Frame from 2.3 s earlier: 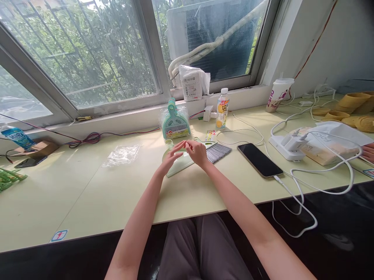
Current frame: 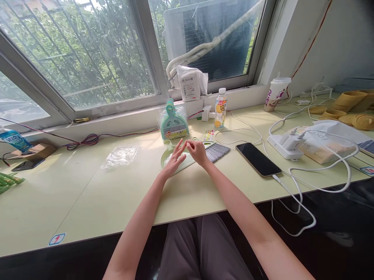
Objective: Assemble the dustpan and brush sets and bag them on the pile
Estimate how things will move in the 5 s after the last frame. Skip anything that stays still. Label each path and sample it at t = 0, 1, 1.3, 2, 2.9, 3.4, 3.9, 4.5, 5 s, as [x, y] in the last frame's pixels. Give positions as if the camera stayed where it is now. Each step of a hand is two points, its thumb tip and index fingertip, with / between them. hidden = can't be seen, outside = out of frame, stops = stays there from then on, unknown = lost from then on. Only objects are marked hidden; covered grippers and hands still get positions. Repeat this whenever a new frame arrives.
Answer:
light green dustpan: [178, 162] [178, 162] [178, 162] [178, 161] [178, 160] [179, 161] [176, 159] [183, 162] [187, 164]
green hand brush with grey bristles: [213, 152] [213, 152] [213, 152] [213, 152] [213, 151] [213, 153] [212, 150] [194, 165] [194, 165]
left hand: [186, 155]/[188, 143] [187, 156]/[187, 142] [180, 150]/[182, 148] [177, 149]/[178, 148] [173, 148]/[176, 147] [175, 148]/[176, 146] [159, 151]/[162, 150] [178, 159]/[181, 148] [176, 160]/[183, 156]
right hand: [188, 143]/[189, 150] [189, 145]/[192, 149] [190, 142]/[190, 148] [188, 141]/[186, 143] [198, 147]/[199, 144] [204, 148]/[202, 143] [204, 145]/[204, 142] [188, 157]/[188, 153] [184, 159]/[184, 154]

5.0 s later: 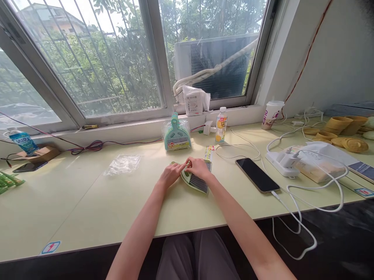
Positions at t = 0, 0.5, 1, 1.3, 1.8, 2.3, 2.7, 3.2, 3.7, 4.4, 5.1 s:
light green dustpan: [188, 176] [190, 173] [185, 163] [169, 157] [167, 157] [170, 160] [176, 161] [179, 159] [180, 157] [174, 155] [173, 156]
green hand brush with grey bristles: [196, 177] [196, 175] [187, 165] [169, 159] [167, 159] [170, 162] [176, 161] [180, 160] [181, 158] [175, 156] [175, 157]
yellow-green printed label card: [209, 152] [209, 152] [209, 152] [209, 152] [189, 160] [191, 157] [172, 172] [185, 160] [178, 156] [176, 156] [179, 152]
left hand: [178, 171]/[185, 168] [177, 167]/[182, 161] [184, 164]/[183, 157] [164, 155]/[163, 155] [160, 157]/[160, 155] [164, 157]/[163, 156] [170, 158]/[171, 156] [178, 165]/[176, 156] [178, 164]/[176, 155] [175, 163]/[170, 155] [175, 162]/[170, 155]
right hand: [186, 170]/[186, 165] [188, 168]/[188, 162] [196, 153]/[199, 149] [197, 160]/[196, 155] [198, 162]/[199, 159] [198, 156]/[197, 153] [187, 163]/[185, 162] [202, 159]/[204, 150] [244, 171]/[256, 162] [246, 182]/[256, 170] [265, 167]/[256, 167]

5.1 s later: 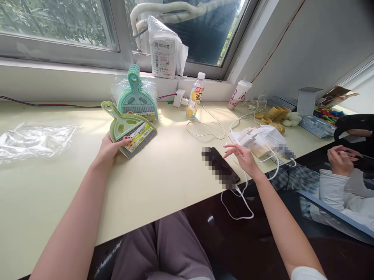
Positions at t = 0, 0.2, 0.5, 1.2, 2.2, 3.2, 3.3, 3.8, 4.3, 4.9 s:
light green dustpan: [131, 132] [131, 131] [132, 132] [133, 134] [116, 126] [105, 121] [106, 121] [92, 122] [100, 121] [110, 120]
green hand brush with grey bristles: [133, 135] [133, 133] [134, 134] [135, 136] [118, 127] [108, 122] [108, 123] [95, 124] [102, 123] [111, 121]
yellow-green printed label card: [137, 136] [138, 136] [139, 136] [140, 137] [122, 131] [112, 125] [113, 125] hidden hidden hidden
left hand: [134, 141]/[125, 130] [134, 140]/[126, 130] [135, 140]/[127, 130] [135, 141]/[128, 131] [125, 141]/[106, 123] [107, 136]/[91, 121] [106, 136]/[91, 121] [96, 135]/[77, 122] [103, 136]/[88, 122] [109, 137]/[95, 122]
right hand: [232, 149]/[223, 148] [238, 148]/[228, 146] [239, 148]/[229, 146] [233, 150]/[227, 149] [85, 171]/[81, 172] [84, 180]/[92, 178] [84, 180]/[91, 177] [76, 194]/[86, 182] [75, 194]/[87, 181] [75, 191]/[90, 181]

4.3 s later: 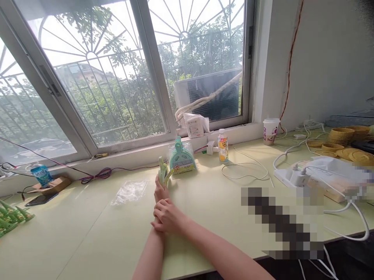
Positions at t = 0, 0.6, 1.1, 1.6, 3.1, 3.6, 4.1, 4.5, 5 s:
light green dustpan: [163, 174] [168, 173] [170, 170] [174, 171] [173, 171] [173, 171] [173, 171] [164, 172] [172, 172]
green hand brush with grey bristles: [164, 175] [169, 173] [171, 171] [175, 171] [174, 172] [174, 172] [174, 172] [167, 173] [175, 173]
left hand: [164, 184]/[158, 175] [167, 185]/[161, 175] [170, 183]/[163, 174] [172, 185]/[168, 174] [172, 185]/[167, 174] [172, 184]/[168, 174] [172, 183]/[167, 174] [167, 181]/[157, 175] [176, 179]/[169, 173]
right hand: [151, 226]/[156, 218] [151, 224]/[157, 218] [152, 221]/[159, 215] [154, 217]/[159, 216] [154, 217]/[160, 215] [155, 217]/[161, 215] [154, 216]/[160, 215] [183, 179]/[182, 178] [182, 178]/[181, 177]

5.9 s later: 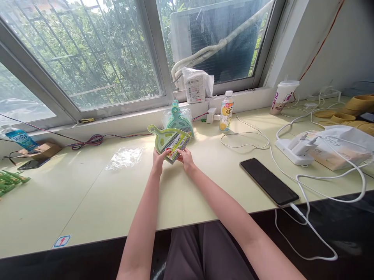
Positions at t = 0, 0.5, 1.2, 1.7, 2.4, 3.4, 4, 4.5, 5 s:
light green dustpan: [170, 142] [171, 142] [175, 144] [175, 143] [173, 146] [163, 157] [169, 148] [169, 145] [173, 141]
green hand brush with grey bristles: [172, 143] [173, 144] [176, 145] [176, 144] [175, 147] [164, 157] [170, 148] [170, 145] [174, 142]
yellow-green printed label card: [176, 145] [178, 145] [180, 146] [179, 146] [179, 147] [171, 155] [175, 149] [175, 145] [178, 145]
clear plastic bag: [124, 159] [124, 159] [130, 159] [139, 156] [140, 157] [122, 158] [145, 136] [142, 138] [168, 138]
left hand: [171, 150]/[165, 143] [171, 150]/[164, 142] [146, 161]/[147, 153] [152, 158]/[156, 153] [151, 159]/[151, 159] [128, 159]/[129, 156] [152, 148]/[153, 146] [144, 144]/[136, 143] [164, 146]/[171, 144]
right hand: [177, 150]/[177, 148] [178, 149]/[178, 146] [181, 149]/[182, 148] [181, 149]/[181, 148] [180, 149]/[180, 148] [172, 157]/[171, 155] [177, 151]/[176, 150] [176, 149]/[176, 148] [178, 148]/[179, 147]

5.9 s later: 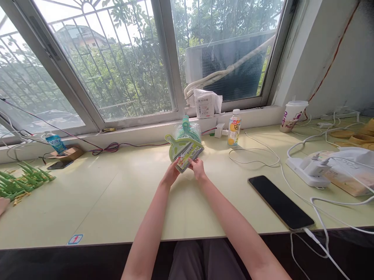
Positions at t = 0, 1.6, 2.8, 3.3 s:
light green dustpan: [185, 152] [179, 158] [188, 144] [187, 142]
green hand brush with grey bristles: [186, 152] [179, 160] [188, 145] [187, 143]
yellow-green printed label card: [189, 156] [182, 164] [190, 151] [188, 148]
clear plastic bag: [183, 150] [179, 157] [188, 142] [187, 140]
left hand: [181, 160]/[184, 157] [175, 165]/[177, 163] [175, 163]/[172, 158] [177, 165]/[177, 166]

